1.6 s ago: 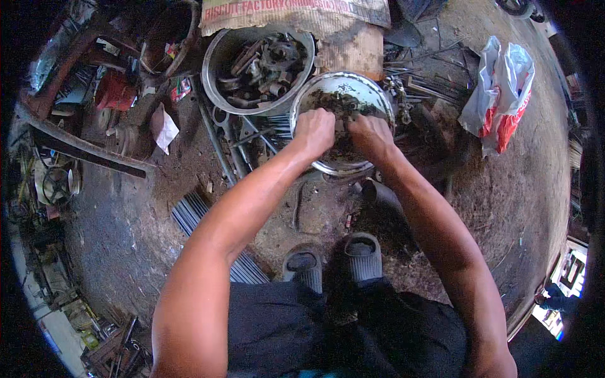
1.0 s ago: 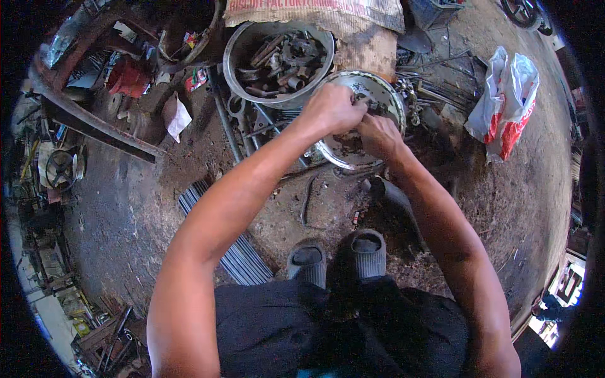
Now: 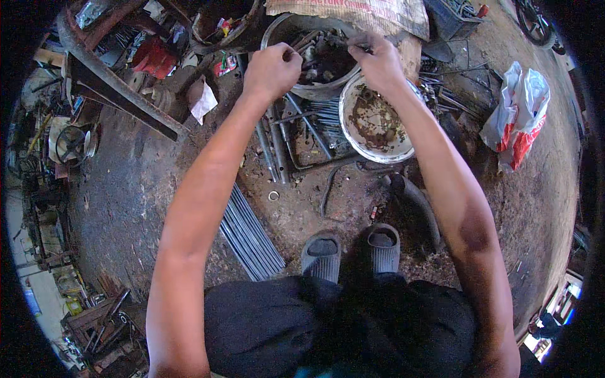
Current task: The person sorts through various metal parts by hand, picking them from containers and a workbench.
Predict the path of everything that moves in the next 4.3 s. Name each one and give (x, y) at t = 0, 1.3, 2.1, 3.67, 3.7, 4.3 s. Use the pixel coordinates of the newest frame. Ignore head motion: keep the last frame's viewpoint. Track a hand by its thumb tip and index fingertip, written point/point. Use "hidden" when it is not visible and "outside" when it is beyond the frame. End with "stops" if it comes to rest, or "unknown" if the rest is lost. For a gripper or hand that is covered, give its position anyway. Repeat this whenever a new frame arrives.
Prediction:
left hand: (296, 54)/(292, 54) (362, 108)/(365, 99) (368, 112)/(365, 108) (364, 129)/(361, 124) (363, 129)/(360, 124) (364, 142)/(366, 131)
right hand: (352, 47)/(353, 41) (391, 110)/(386, 97) (386, 112)/(386, 113) (380, 86)/(377, 79) (382, 93)/(379, 84) (391, 135)/(390, 134)

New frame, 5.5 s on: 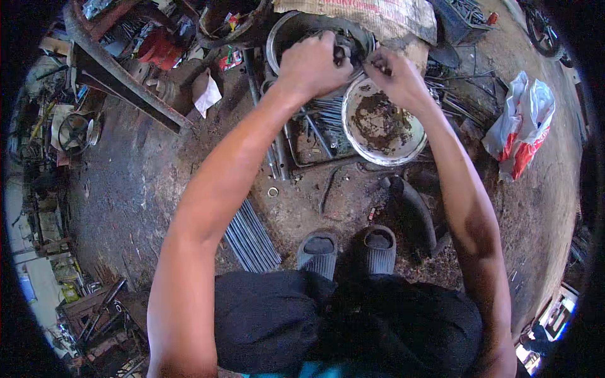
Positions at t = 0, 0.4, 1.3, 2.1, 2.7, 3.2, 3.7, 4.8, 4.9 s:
handful of small dark metal parts: (338, 55) (323, 56) hidden hidden hidden hidden hidden hidden hidden
handful of small rusty metal parts: hidden hidden hidden hidden hidden hidden hidden (358, 71) (333, 58)
handful of small rusty metal parts: hidden hidden hidden hidden hidden hidden hidden (397, 77) (387, 60)
left hand: (346, 61)/(328, 49) (328, 61)/(317, 50) (363, 131)/(361, 130) (369, 85)/(361, 77) (358, 91)/(370, 78) (378, 115)/(386, 108) (383, 114)/(390, 111) (368, 75)/(369, 63) (342, 59)/(342, 47)
right hand: (367, 70)/(373, 59) (361, 64)/(363, 53) (386, 141)/(388, 139) (386, 83)/(392, 75) (395, 79)/(394, 72) (413, 117)/(411, 114) (400, 125)/(401, 126) (390, 80)/(394, 73) (376, 63)/(380, 54)

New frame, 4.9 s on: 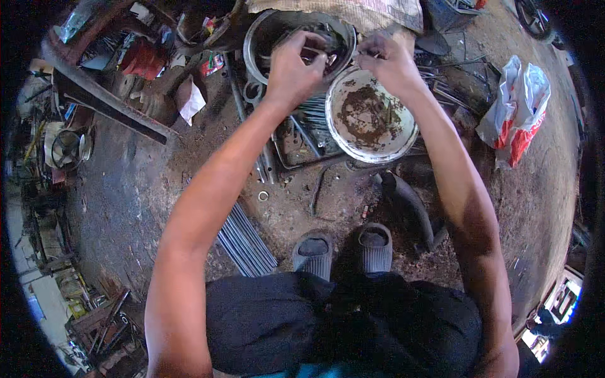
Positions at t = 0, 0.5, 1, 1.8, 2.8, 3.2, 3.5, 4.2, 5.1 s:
handful of small rusty metal parts: (313, 55) (294, 53) hidden hidden hidden hidden hidden hidden hidden
handful of nuts and washers: hidden hidden hidden (378, 101) (317, 38) (305, 48) hidden hidden hidden
handful of nuts and washers: hidden hidden hidden (396, 106) (347, 41) (369, 54) hidden hidden hidden
left hand: (322, 55)/(321, 43) (299, 53)/(303, 43) (364, 122)/(375, 107) (367, 119)/(375, 114) (314, 44)/(300, 29) (298, 50)/(297, 37) (359, 106)/(369, 91) (347, 121)/(355, 114) (340, 148)/(346, 138)
right hand: (359, 56)/(363, 47) (369, 58)/(370, 50) (399, 93)/(400, 90) (393, 122)/(393, 119) (339, 40)/(337, 32) (363, 54)/(360, 46) (387, 84)/(386, 74) (389, 119)/(390, 119) (338, 67)/(336, 55)

